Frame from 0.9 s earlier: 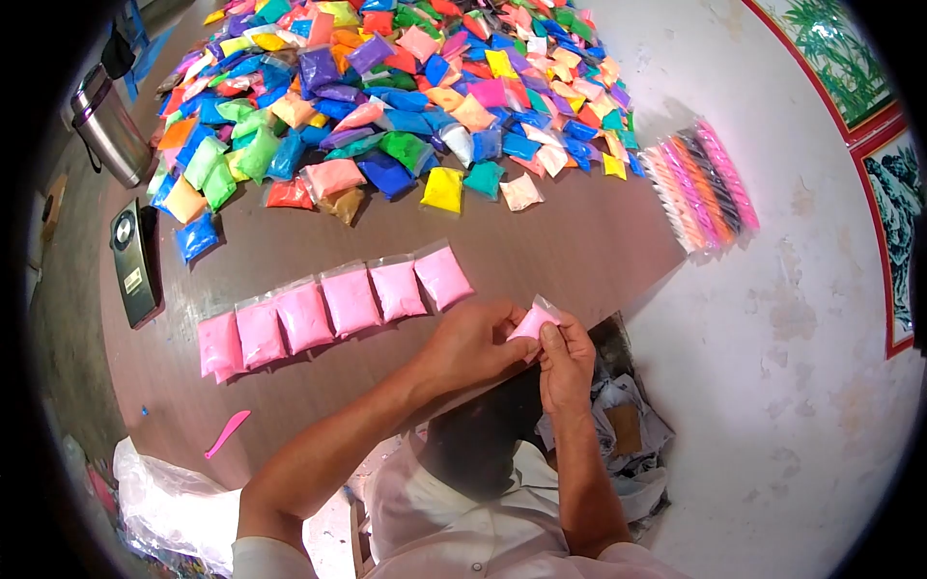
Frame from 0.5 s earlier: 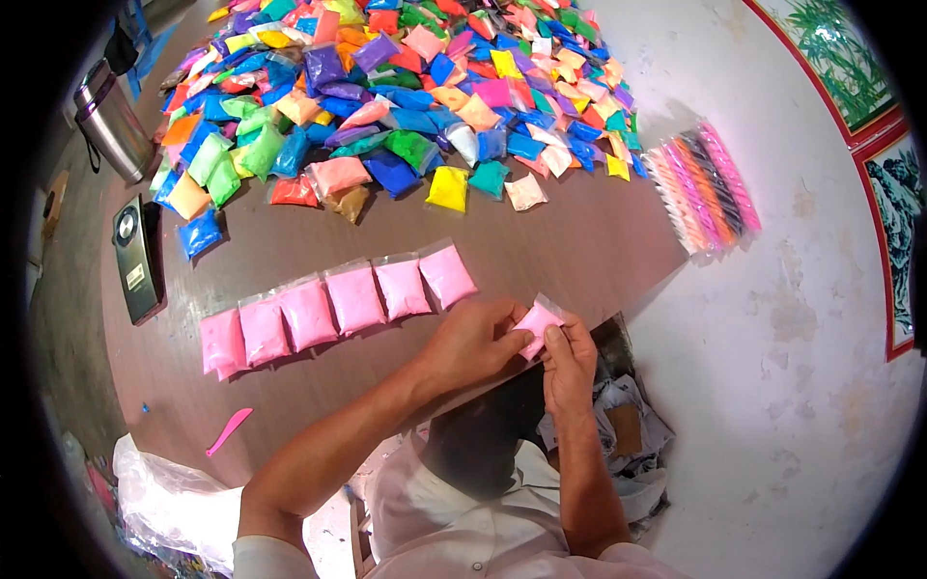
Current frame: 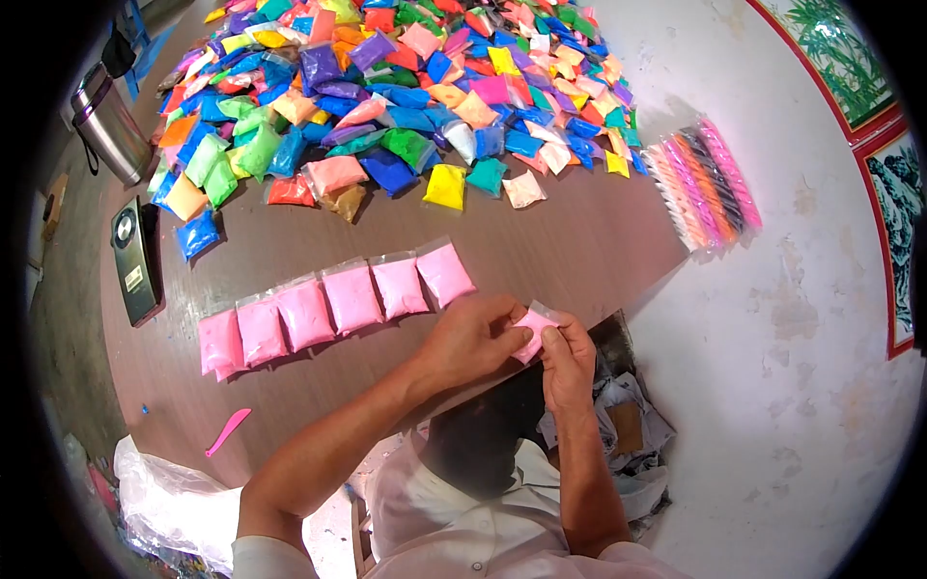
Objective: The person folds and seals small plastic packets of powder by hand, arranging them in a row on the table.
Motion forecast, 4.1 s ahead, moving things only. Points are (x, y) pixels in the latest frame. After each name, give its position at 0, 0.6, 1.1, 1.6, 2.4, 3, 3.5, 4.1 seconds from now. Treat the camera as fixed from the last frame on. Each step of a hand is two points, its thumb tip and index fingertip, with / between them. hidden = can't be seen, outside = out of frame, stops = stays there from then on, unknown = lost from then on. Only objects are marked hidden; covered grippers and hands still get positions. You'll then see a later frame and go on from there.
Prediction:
pink powder packet: (533, 331) (527, 343) (527, 335) (569, 312) (405, 284) stops
left hand: (526, 335)/(516, 324) (526, 328)/(516, 329) (530, 324)/(523, 321) (540, 342)/(519, 330) (537, 382)/(536, 368) (536, 381)/(543, 362) (539, 374)/(553, 354) (536, 383)/(543, 366)
right hand: (542, 330)/(541, 313) (540, 329)/(537, 320) (540, 328)/(534, 319) (590, 306)/(577, 295) (407, 263)/(412, 245) (401, 277)/(408, 262) (404, 284)/(408, 269) (426, 255)/(432, 253)

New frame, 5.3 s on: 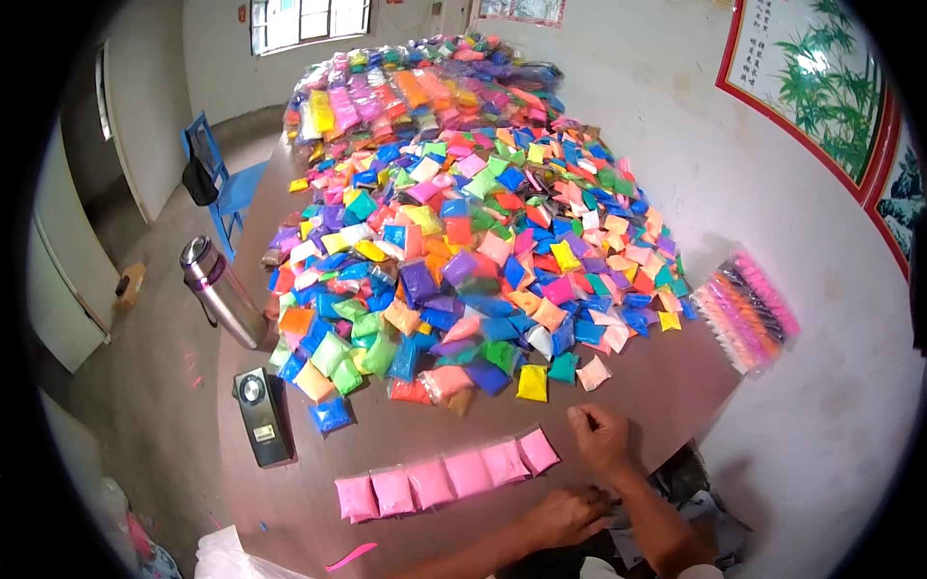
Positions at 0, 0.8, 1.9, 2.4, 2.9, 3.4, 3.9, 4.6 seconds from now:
pink powder packet: hidden hidden (478, 164) (526, 259) (608, 450) (594, 527) (576, 555) (564, 552)
left hand: (605, 523)/(606, 508) (614, 500)/(610, 489) (474, 165)/(465, 155) (486, 156)/(483, 151) (596, 434)/(598, 427) (582, 523)/(577, 523) (562, 542)/(563, 541) (566, 556)/(557, 552)
right hand: (574, 412)/(577, 415) (602, 400)/(604, 402) (620, 384)/(619, 377) (598, 419)/(599, 398) (631, 435)/(621, 426) (606, 515)/(599, 514) (584, 540)/(579, 540) (576, 550)/(565, 546)

